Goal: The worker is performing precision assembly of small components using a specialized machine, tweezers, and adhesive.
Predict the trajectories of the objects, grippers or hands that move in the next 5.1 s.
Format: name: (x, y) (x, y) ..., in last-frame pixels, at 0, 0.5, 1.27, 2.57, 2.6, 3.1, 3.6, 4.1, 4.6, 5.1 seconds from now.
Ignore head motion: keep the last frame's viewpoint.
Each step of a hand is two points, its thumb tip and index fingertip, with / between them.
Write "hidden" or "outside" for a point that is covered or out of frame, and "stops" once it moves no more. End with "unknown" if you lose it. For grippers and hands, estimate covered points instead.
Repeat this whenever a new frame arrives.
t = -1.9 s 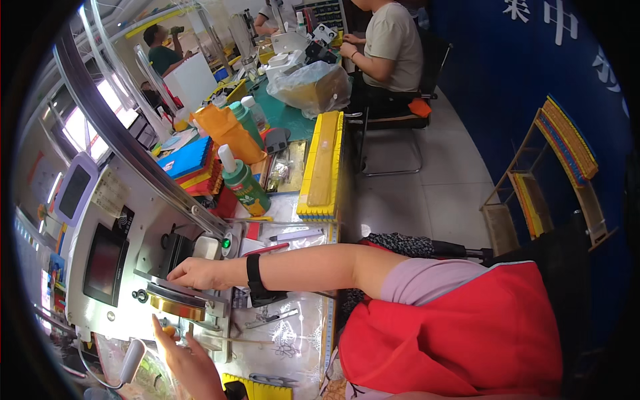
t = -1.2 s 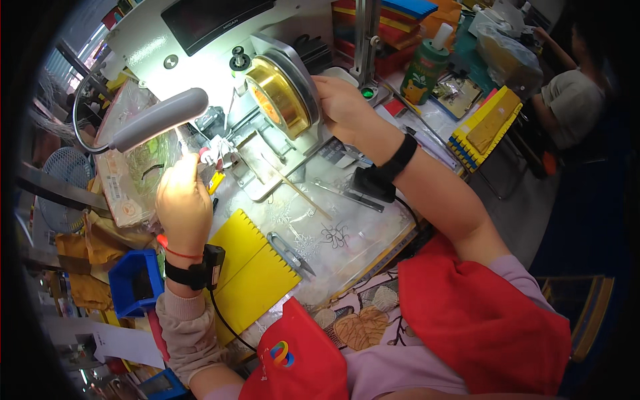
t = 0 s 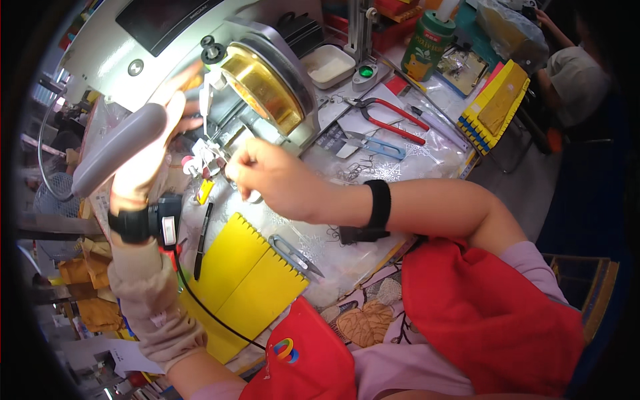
left hand: (176, 98)/(189, 80) (176, 148)/(182, 129) (150, 139)/(161, 119) (178, 163)/(172, 155) (178, 165)/(173, 157) (188, 175)/(196, 188) (193, 183)/(204, 189) (191, 185)/(201, 191) (168, 170)/(184, 163) (167, 160)/(177, 149)
right hand: (228, 169)/(234, 178) (246, 180)/(237, 185) (304, 215)/(301, 198) (215, 219)/(209, 206) (214, 231)/(214, 217) (334, 304)/(316, 292) (346, 257)/(341, 254) stops

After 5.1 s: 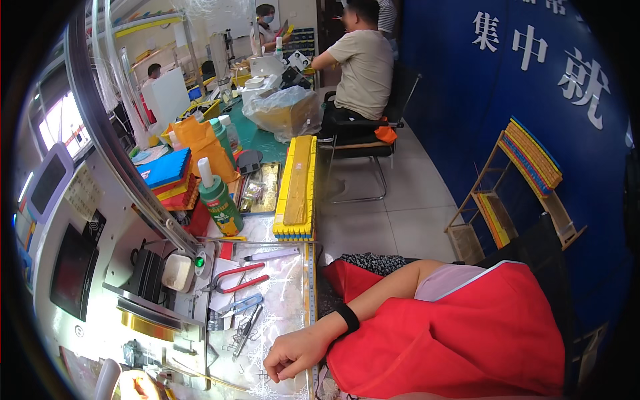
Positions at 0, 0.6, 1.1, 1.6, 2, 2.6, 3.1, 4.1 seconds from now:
blue thread snips: (243, 304) (243, 304) hidden hidden hidden (258, 325) (260, 326) (266, 332)
left hand: (137, 384)/(137, 375) (137, 382)/(132, 369) (143, 389)/(133, 375) (142, 387)/(136, 373) (154, 388)/(145, 381) (157, 390)/(146, 376) (155, 383)/(136, 372) (132, 375)/(119, 364)
right hand: (283, 380)/(281, 381) (287, 382)/(285, 382) (256, 316)/(238, 307) (249, 315)/(239, 310) (249, 310)/(236, 308) (249, 325)/(246, 324) (250, 327)/(248, 326) (254, 341)/(254, 339)

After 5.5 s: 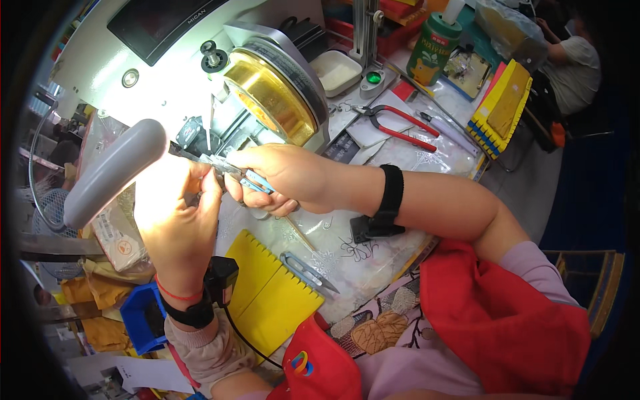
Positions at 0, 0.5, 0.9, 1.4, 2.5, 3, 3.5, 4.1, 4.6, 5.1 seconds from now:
blue thread snips: (248, 178) (224, 193) (266, 196) hidden (257, 159) hidden hidden (361, 178) stops
white plastic glue bottle: (453, 10) (453, 10) (453, 10) (453, 10) (453, 10) (453, 10) (453, 10) (496, 19) (334, 111) (365, 91)
left hand: (206, 177)/(202, 171) (107, 185)/(93, 172) (106, 182)/(95, 166) (156, 207)/(146, 190) (229, 187)/(225, 178) (219, 179)/(217, 174) (228, 185)/(223, 180) (262, 190)/(263, 189) (257, 197)/(260, 188) (261, 199)/(263, 189)
right hand: (232, 160)/(236, 199) (236, 205)/(243, 219) (251, 209)/(255, 207) (215, 174)/(219, 165) (231, 166)/(236, 164) (235, 183)/(235, 185) (346, 199)/(332, 165) outside/(460, 0) (298, 133)/(281, 125) (387, 64)/(318, 73)

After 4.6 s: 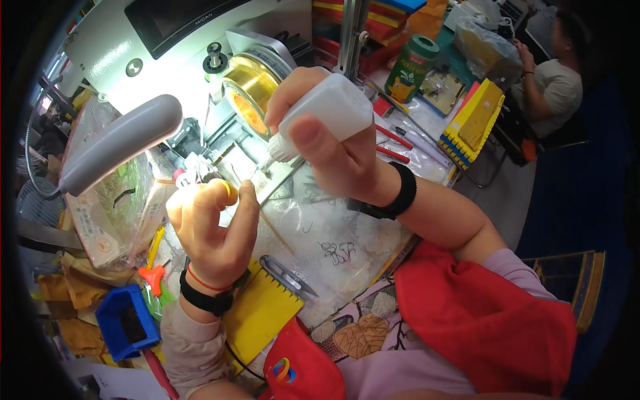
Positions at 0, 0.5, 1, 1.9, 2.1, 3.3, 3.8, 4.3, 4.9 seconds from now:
white plastic glue bottle: (325, 115) (353, 98) (421, 33) (425, 38) stops
metal tweezers: (350, 190) (350, 190) (350, 190) (350, 190) (350, 190) (340, 199) (340, 195) (332, 201) (351, 220)
left hand: (243, 199)/(247, 188) (246, 200)/(251, 189) (244, 192)/(249, 183) (253, 192)/(253, 190) (254, 188)/(253, 183) (257, 187)/(258, 185) (252, 192)/(251, 187) (254, 193)/(251, 191) (222, 135)/(216, 127)
right hand: (298, 128)/(278, 125) (375, 76)/(314, 82) (421, 35)/(432, 20) (368, 203)/(369, 195) (332, 259)/(326, 254) (353, 206)/(353, 193) (307, 198)/(297, 184) (300, 201)/(297, 188) (304, 95)/(295, 88)

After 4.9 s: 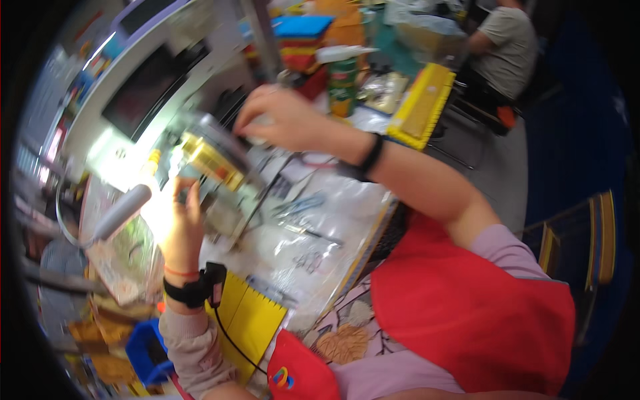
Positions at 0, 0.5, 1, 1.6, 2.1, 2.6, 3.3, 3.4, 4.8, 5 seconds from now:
left hand: (195, 191)/(189, 186) (187, 174)/(179, 178) (196, 190)/(194, 186) (244, 212)/(248, 203) (234, 216)/(234, 207) (269, 231)/(273, 221) (268, 223)/(279, 202) (273, 221)/(287, 199) (306, 297)/(307, 290) (311, 273)/(316, 276)
right hand: (246, 144)/(239, 140) (212, 161)/(207, 154) (244, 131)/(250, 127) (257, 207)/(266, 201) (266, 113)/(265, 98) unknown

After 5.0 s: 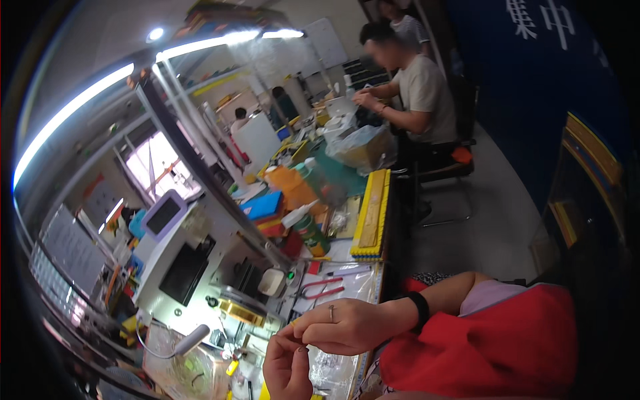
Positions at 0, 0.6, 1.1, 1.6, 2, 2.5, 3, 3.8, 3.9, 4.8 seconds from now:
left hand: (302, 348)/(305, 349) (351, 271)/(355, 269) (391, 253)/(392, 230) (376, 271)/(368, 238) (381, 270)/(374, 239) (381, 269)/(373, 241) (380, 268)/(375, 238) (382, 273)/(374, 240) (384, 272)/(376, 240) (291, 360)/(290, 359)
right hand: (314, 342)/(312, 340) (361, 268)/(370, 257) (414, 235)/(415, 233) (496, 117)/(493, 114) (393, 186)/(393, 187) (394, 189)/(395, 190) (497, 144)/(505, 138) (388, 199)/(388, 197) (389, 192)/(390, 191) (303, 357)/(302, 349)

